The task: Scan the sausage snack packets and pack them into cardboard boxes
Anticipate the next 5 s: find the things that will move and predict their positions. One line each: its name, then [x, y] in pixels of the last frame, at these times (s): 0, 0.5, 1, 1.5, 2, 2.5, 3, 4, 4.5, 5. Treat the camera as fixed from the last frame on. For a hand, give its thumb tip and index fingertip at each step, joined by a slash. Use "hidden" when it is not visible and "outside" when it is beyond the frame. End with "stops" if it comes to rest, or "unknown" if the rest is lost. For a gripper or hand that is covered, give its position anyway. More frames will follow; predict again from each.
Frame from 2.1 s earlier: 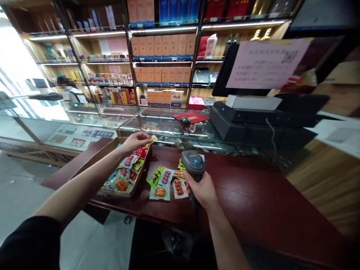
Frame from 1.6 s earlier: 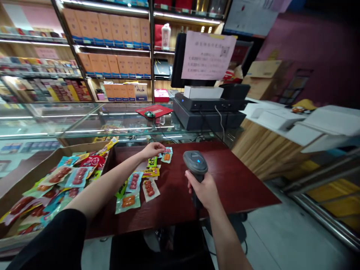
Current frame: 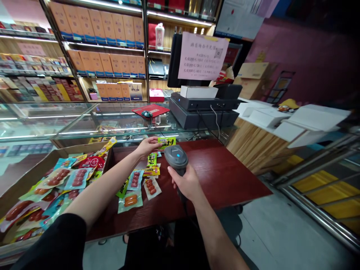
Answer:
gray handheld barcode scanner: [177, 160] [177, 160] [174, 159] [150, 164] [174, 162] [186, 167] [180, 171] [153, 151] [150, 148] [150, 147]
lime green snack packet: [167, 141] [168, 141] [154, 140] [59, 150] hidden hidden hidden hidden hidden hidden
lime green snack packet: [152, 159] [152, 159] [152, 159] [152, 159] [152, 159] [153, 159] [153, 154] [146, 138] [143, 137] [143, 137]
left hand: [166, 144]/[161, 140] [165, 145]/[162, 140] [151, 142]/[148, 138] [50, 154]/[46, 149] [129, 145]/[128, 143] [153, 156]/[151, 148] [156, 159]/[153, 153] [149, 140]/[146, 138] [144, 139]/[141, 137] [146, 140]/[143, 137]
right hand: [168, 167]/[172, 169] [169, 167]/[172, 170] [165, 168]/[169, 172] [141, 174]/[149, 175] [164, 170]/[171, 174] [178, 173]/[182, 177] [172, 178]/[177, 180] [147, 159]/[150, 156] [148, 155]/[149, 152] [148, 154]/[149, 152]

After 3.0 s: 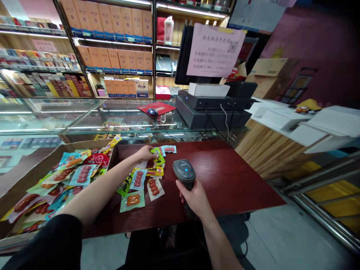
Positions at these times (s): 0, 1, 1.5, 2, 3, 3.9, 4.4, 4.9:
gray handheld barcode scanner: [184, 173] [158, 152] [154, 147] [154, 146] [163, 135] [180, 127] [176, 129] [168, 136]
lime green snack packet: [157, 154] [151, 137] [148, 135] [147, 136] [94, 140] [79, 160] stops
light blue mini sausage packet: hidden hidden hidden hidden hidden [161, 149] [155, 142] [138, 136]
left hand: [160, 159]/[157, 153] [153, 140]/[151, 137] [149, 138]/[146, 136] [150, 139]/[148, 135] [91, 135]/[86, 135] [168, 153]/[164, 146] [155, 147]/[156, 143] [138, 136]/[135, 136]
right hand: [176, 180]/[181, 183] [151, 159]/[154, 156] [152, 154]/[153, 152] [152, 154]/[153, 151] [157, 144]/[161, 147] [174, 132]/[177, 136] [171, 135]/[173, 139] unknown

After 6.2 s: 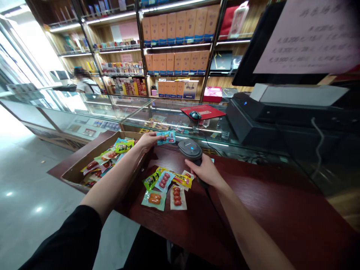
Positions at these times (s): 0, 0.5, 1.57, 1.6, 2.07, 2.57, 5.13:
gray handheld barcode scanner: [191, 151] [194, 151] [238, 141] [238, 141] [218, 144] [192, 152] [198, 152]
light blue mini sausage packet: hidden hidden hidden hidden [189, 162] [169, 143] hidden
left hand: [167, 137]/[163, 136] [102, 138]/[100, 137] unknown
right hand: [185, 161]/[189, 162] [186, 159]/[192, 163] [227, 146]/[228, 153] [227, 146]/[227, 154] [210, 152]/[213, 156] [187, 163]/[192, 162] [191, 161]/[195, 161]

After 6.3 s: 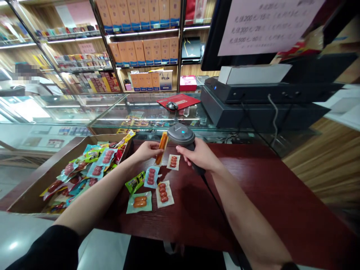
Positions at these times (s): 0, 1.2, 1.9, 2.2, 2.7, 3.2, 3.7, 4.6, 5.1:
gray handheld barcode scanner: [183, 138] [180, 140] [179, 140] [177, 142] [171, 145] [169, 147] [169, 146] [177, 141] [193, 133]
long yellow sausage packet: [161, 149] [153, 160] [155, 159] [157, 161] [151, 142] [154, 146] [152, 145] [85, 170] [85, 170]
left hand: [164, 153]/[164, 151] [155, 158]/[155, 157] [147, 156]/[149, 157] [151, 167]/[155, 161] [152, 141]/[153, 139] [155, 146]/[156, 143] [154, 144]/[154, 142] [115, 144]/[116, 141] [180, 161]/[174, 159]
right hand: [176, 148]/[182, 148] [173, 150]/[180, 152] [173, 151]/[179, 150] [171, 152]/[178, 152] [166, 156]/[172, 156] [162, 157]/[170, 158] [162, 157]/[171, 158] [168, 152]/[176, 155] [186, 142]/[190, 145]

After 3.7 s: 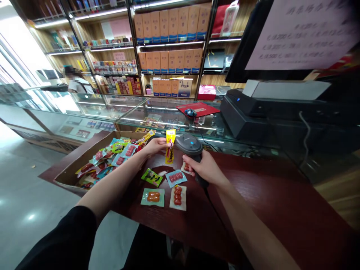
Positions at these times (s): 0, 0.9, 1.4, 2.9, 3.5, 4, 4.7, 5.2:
gray handheld barcode scanner: [190, 148] [199, 144] [215, 139] [184, 153] [183, 152] [182, 153] [193, 147] [201, 144]
long yellow sausage packet: [170, 146] [112, 158] stops
yellow-backed mini sausage packet: [188, 168] [188, 168] [190, 165] [166, 136] [165, 136] [123, 129] [122, 147] [122, 160]
left hand: [174, 145]/[172, 144] [142, 139]/[141, 138] [195, 166]/[189, 163] [169, 135]/[164, 133] [169, 135]/[165, 133] [122, 125]/[118, 123] [173, 148]/[168, 146] [183, 172]/[175, 169]
right hand: [182, 157]/[189, 160] [189, 153]/[196, 158] [206, 147]/[210, 151] [179, 163]/[182, 161] [179, 163]/[183, 162] [176, 165]/[181, 163] [186, 158]/[192, 159] [193, 153]/[199, 156]

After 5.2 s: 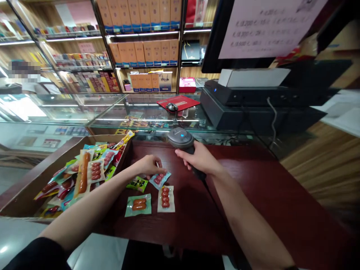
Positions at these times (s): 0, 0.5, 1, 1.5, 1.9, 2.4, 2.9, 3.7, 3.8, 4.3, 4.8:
gray handheld barcode scanner: [182, 141] [181, 142] [173, 148] [167, 155] [167, 154] [167, 154] [163, 156] [182, 141] [184, 141] [184, 142] [180, 144]
light blue mini sausage packet: [160, 178] [163, 173] [153, 144] [150, 140] [150, 141] [137, 133] hidden hidden hidden hidden hidden
yellow-backed mini sausage packet: [166, 198] [166, 198] [166, 198] [166, 198] [166, 198] [166, 198] [166, 198] [166, 198] [166, 198] [169, 197] [163, 155]
left hand: [168, 172]/[160, 170] [166, 177]/[164, 173] [156, 143]/[153, 142] [151, 139]/[150, 138] [150, 139]/[149, 137] [138, 131]/[136, 131] [68, 127]/[66, 128] [177, 172]/[174, 170] [175, 187]/[174, 183] [161, 207]/[173, 197] [165, 157]/[164, 157]
right hand: [175, 152]/[181, 153] [174, 154]/[181, 154] [169, 159]/[174, 158] [164, 166]/[166, 162] [164, 166]/[166, 162] [163, 166]/[167, 162] [159, 170]/[164, 165] [176, 154]/[183, 153] [178, 152]/[185, 152] [178, 152]/[184, 152] [173, 155]/[180, 154]

